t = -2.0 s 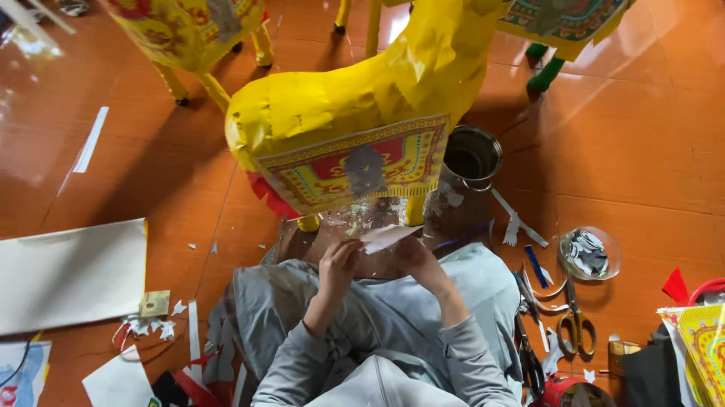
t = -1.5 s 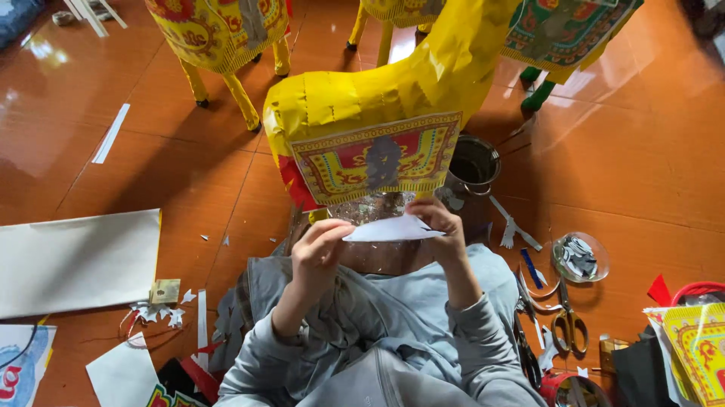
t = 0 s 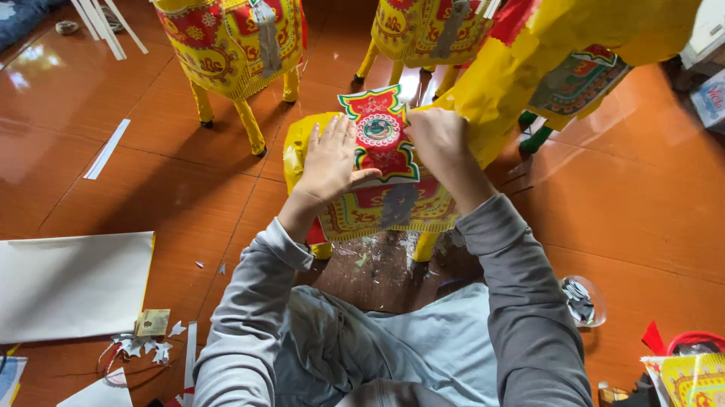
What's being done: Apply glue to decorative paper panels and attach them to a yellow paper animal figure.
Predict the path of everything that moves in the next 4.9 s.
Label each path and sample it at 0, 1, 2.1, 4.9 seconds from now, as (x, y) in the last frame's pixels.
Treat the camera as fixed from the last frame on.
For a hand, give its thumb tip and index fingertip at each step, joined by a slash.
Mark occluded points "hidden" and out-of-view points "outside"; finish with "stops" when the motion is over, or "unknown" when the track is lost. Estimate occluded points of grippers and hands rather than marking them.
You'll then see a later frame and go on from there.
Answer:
red and green paper saddle panel with white back: (378, 132) (373, 130) hidden (412, 178)
left hand: (380, 176)/(348, 119) (377, 176)/(341, 114) (133, 358)/(119, 349) unknown
right hand: (408, 128)/(413, 128) (372, 126)/(374, 99) (458, 299)/(454, 294) (474, 266)/(493, 261)

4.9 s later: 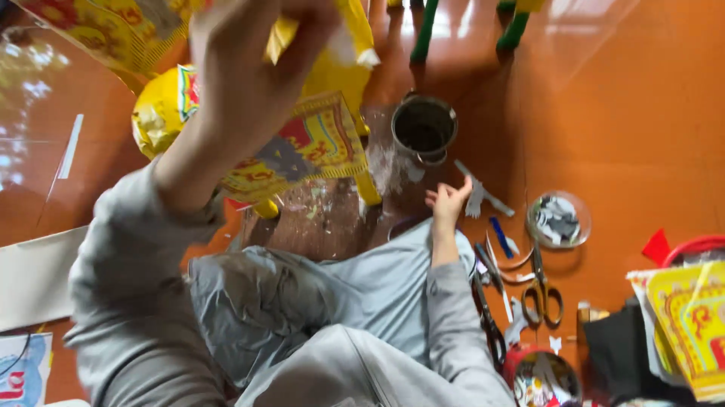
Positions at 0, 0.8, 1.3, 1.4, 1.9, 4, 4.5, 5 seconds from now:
thin glue brush: hidden hidden (413, 170) (415, 169) outside (431, 150) (427, 163) (424, 156)
folded white paper strip: hidden (301, 304) (321, 318) (323, 316) (266, 256) hidden hidden hidden
right hand: (438, 184)/(462, 174) (445, 143)/(445, 132) (435, 180)/(430, 175) (432, 182)/(428, 173) (469, 66)/(469, 37) (426, 190)/(423, 181) (416, 193)/(424, 178) (427, 187)/(456, 171)

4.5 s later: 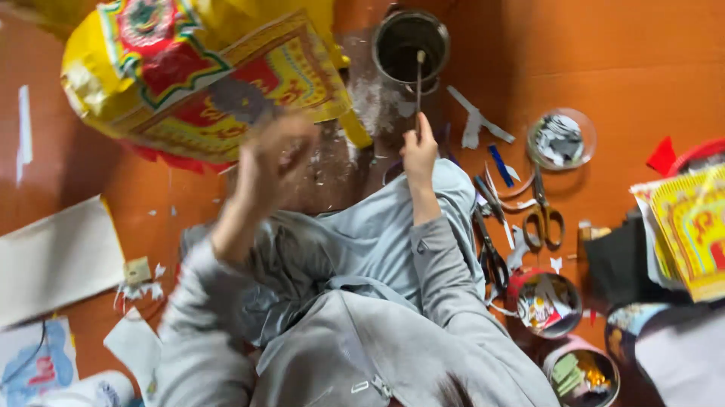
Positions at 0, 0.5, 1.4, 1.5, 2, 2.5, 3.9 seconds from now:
thin glue brush: (419, 93) (415, 85) (407, 71) (407, 71) (407, 71) hidden hidden
small paper cutout: hidden hidden hidden hidden (566, 287) (577, 263) hidden
left hand: (305, 143)/(302, 135) (339, 262)/(339, 262) (318, 270)/(326, 270) (319, 270)/(327, 269) (320, 267)/(327, 265) (322, 258)/(331, 254) (349, 202)/(330, 174)
right hand: (410, 130)/(418, 111) (422, 122)/(452, 98) (537, 289)/(548, 290) (540, 289)/(548, 290) (546, 287)/(549, 288) (566, 270)/(572, 267) (385, 35)/(373, 36)

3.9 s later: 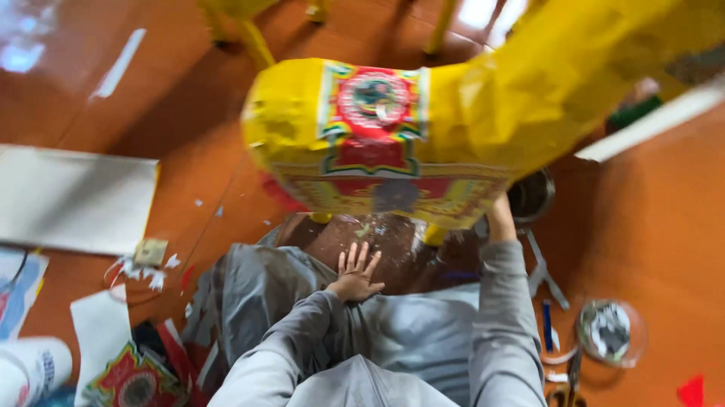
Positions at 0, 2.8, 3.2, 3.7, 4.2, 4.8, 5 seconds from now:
yellow paper horse figure: (391, 141) (391, 141) (391, 141) (391, 141) (418, 158) (351, 119) (365, 132)

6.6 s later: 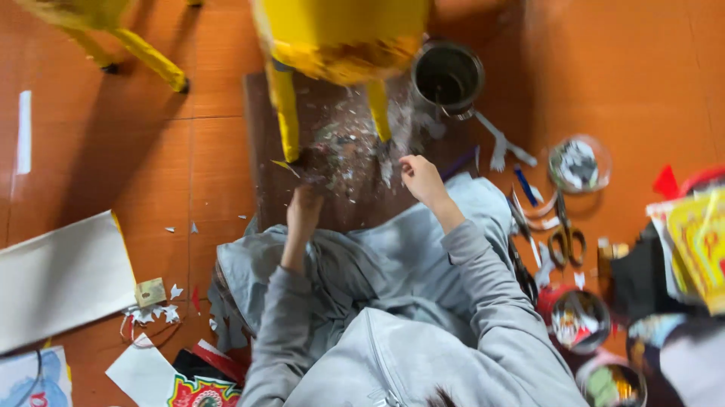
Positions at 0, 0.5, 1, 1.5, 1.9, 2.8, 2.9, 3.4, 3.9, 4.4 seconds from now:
stack of yellow patterned paper panels: (700, 246) (700, 246) (700, 246) outside outside outside outside outside outside outside
curved yellow and red fringed paper panel: hidden hidden hidden hidden hidden (681, 230) (680, 227) (633, 218) (628, 234) (612, 240)
left hand: (320, 196)/(309, 186) (372, 239)/(370, 228) (377, 235)/(374, 226) (377, 229)/(373, 221) (376, 228)/(372, 219) (375, 226)/(368, 218) (378, 225)/(372, 218) (413, 200)/(412, 193) (600, 253)/(588, 248) (604, 257)/(605, 262)
right hand: (402, 172)/(402, 159) (577, 250)/(571, 259) (672, 268)/(684, 262) (688, 251)/(718, 240) (670, 246)/(687, 245) outside outside (641, 245)/(642, 249) (612, 257)/(620, 253) (695, 308)/(684, 316)

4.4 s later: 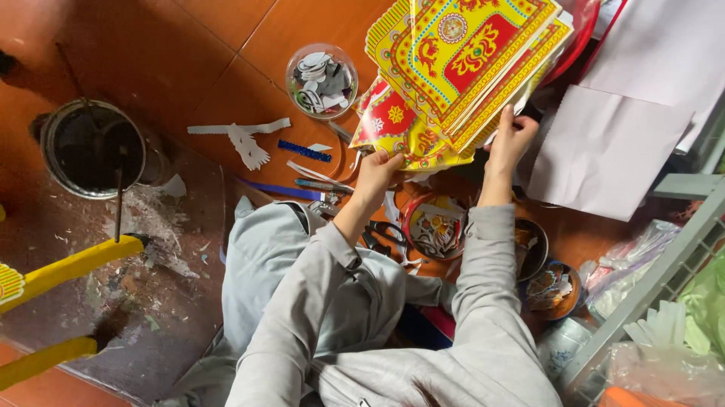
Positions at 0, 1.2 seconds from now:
stack of yellow patterned paper panels: (470, 57) (375, 79)
curved yellow and red fringed paper panel: (399, 124) (214, 210)
left hand: (400, 153)/(407, 155) (221, 274)/(227, 261)
right hand: (510, 107)/(513, 117) (242, 303)/(193, 274)

